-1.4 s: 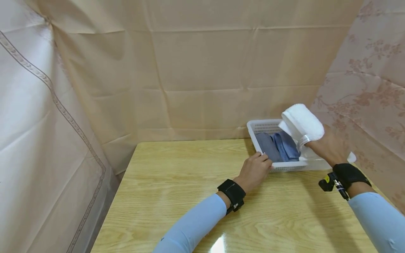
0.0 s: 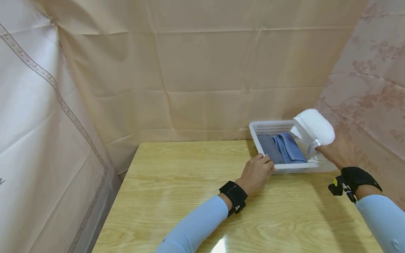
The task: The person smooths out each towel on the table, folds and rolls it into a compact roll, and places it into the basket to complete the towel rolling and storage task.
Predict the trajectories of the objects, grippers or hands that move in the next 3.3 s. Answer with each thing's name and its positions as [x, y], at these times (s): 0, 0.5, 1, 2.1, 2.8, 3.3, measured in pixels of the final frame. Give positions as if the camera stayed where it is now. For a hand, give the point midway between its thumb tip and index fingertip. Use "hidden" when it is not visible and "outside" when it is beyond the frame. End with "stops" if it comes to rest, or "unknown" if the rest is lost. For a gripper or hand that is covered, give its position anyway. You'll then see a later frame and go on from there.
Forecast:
white rolled towel: [313, 129] [313, 129] [311, 129] [309, 134] [307, 138] [306, 139]
right hand: [323, 137] [322, 135] [322, 135] [321, 140] [318, 144] [316, 147]

